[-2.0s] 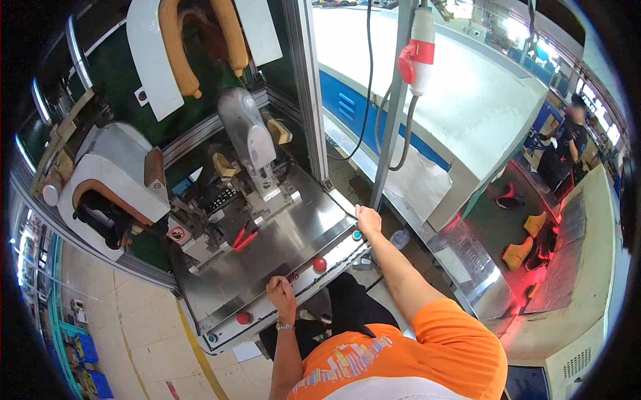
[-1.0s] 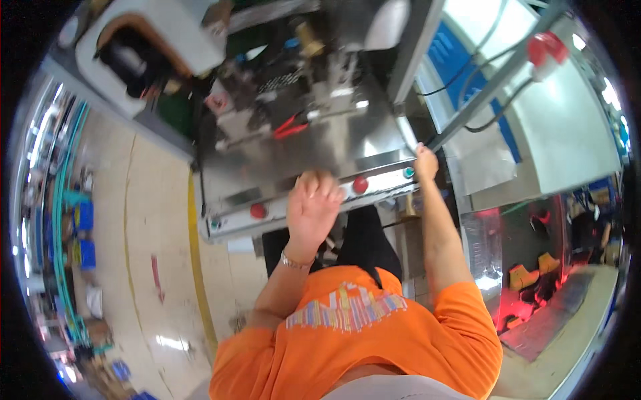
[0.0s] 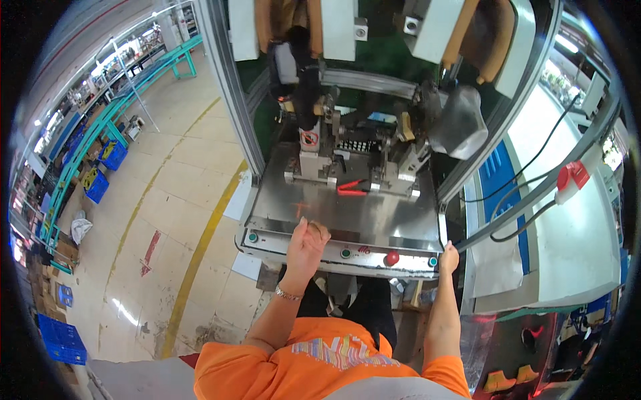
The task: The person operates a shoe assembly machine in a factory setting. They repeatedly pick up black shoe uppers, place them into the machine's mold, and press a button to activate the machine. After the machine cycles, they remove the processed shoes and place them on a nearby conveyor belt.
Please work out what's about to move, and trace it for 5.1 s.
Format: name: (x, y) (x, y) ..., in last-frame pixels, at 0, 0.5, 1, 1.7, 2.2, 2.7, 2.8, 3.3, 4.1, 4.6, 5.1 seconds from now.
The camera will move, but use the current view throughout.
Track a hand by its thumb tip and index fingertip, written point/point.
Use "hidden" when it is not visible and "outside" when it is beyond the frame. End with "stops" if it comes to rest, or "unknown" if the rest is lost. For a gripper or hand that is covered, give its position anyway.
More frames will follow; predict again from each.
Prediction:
black leather boot upper: (296, 75) (296, 75) (296, 75) (310, 189) (407, 280) (441, 355) (448, 359) (514, 328) (514, 334) stops
left hand: (302, 219)/(312, 242) (267, 236)/(277, 252) (248, 250)/(263, 262) (239, 231)/(263, 222) (398, 278)/(407, 262) (434, 324)/(439, 328) (422, 332)/(428, 334) (370, 278)/(377, 276) (351, 244)/(354, 233) (350, 246)/(352, 236) (346, 247)/(346, 241)
right hand: (450, 240)/(446, 249) (458, 241)/(451, 242) (317, 60)/(324, 47) (361, 113)/(365, 100) (474, 271)/(479, 259) (474, 370)/(476, 361) (485, 373)/(485, 367) (503, 338)/(511, 341) (447, 257)/(441, 259) (445, 258)/(440, 262) (448, 252)/(441, 258)

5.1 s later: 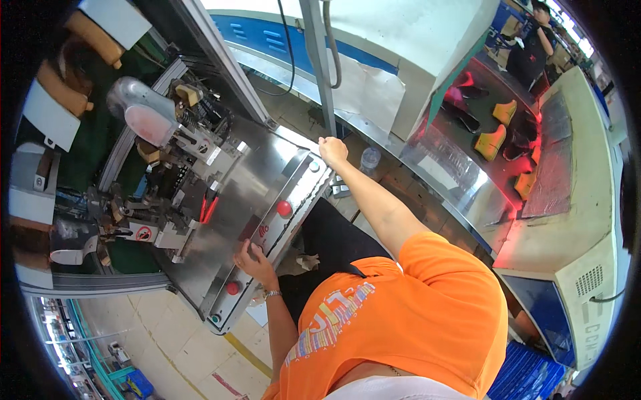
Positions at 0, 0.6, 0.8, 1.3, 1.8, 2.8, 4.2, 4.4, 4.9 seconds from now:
left hand: (254, 246)/(249, 243) (255, 248)/(253, 246) (257, 247)/(255, 245) (255, 248)/(254, 246) (262, 242)/(259, 241) (252, 241)/(244, 244) (261, 237)/(238, 235) stops
right hand: (322, 139)/(326, 147) (323, 138)/(327, 146) (325, 138)/(329, 146) (322, 140)/(325, 141) (329, 130)/(336, 136) (234, 242)/(240, 241) (235, 227)/(239, 232) stops

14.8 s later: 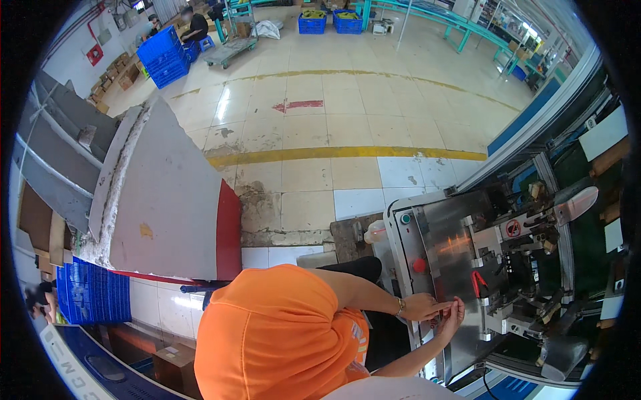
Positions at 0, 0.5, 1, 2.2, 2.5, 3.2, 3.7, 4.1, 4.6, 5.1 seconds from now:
left hand: (434, 316)/(451, 300) (433, 315)/(451, 300) (434, 315)/(451, 301) (433, 318)/(451, 301) (426, 307)/(439, 296) (437, 303)/(450, 293) (407, 211)/(404, 195) (387, 219)/(402, 199) (401, 241)/(417, 219) (402, 233)/(412, 211)
right hand: (456, 302)/(456, 298) (455, 302)/(456, 298) (456, 301)/(455, 297) (455, 304)/(455, 299) (450, 294)/(447, 289) (452, 286)/(448, 285) outside outside outside outside

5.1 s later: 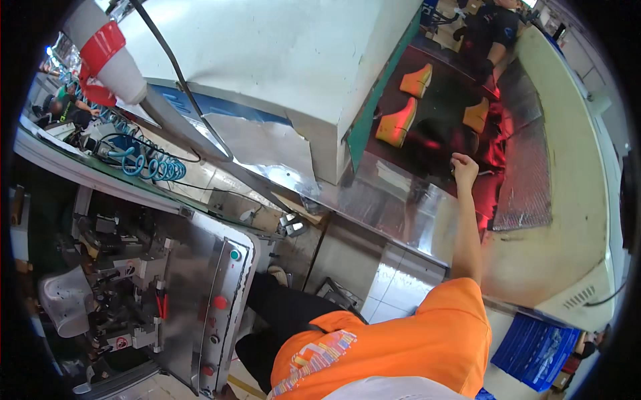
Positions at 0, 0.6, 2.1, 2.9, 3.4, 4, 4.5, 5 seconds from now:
black leather boot upper: (441, 155) (267, 308) (182, 338) stops
black leather boot upper: hidden (404, 271) (375, 263) (206, 390) (201, 377) (78, 280) (81, 274) (73, 285)
left hand: (214, 372)/(200, 374) (225, 337)/(262, 311) (224, 314)/(221, 295) (168, 354)/(180, 336) (189, 384)/(181, 365) (59, 310)/(52, 306) (72, 313)/(59, 318) (125, 322)/(96, 312)
right hand: (454, 159)/(455, 154) (320, 365)/(305, 374) (465, 207)/(447, 180) (191, 344)/(167, 318) (165, 312)/(162, 297) (49, 250)/(51, 245) (94, 240)/(96, 242) (125, 299)/(110, 285)

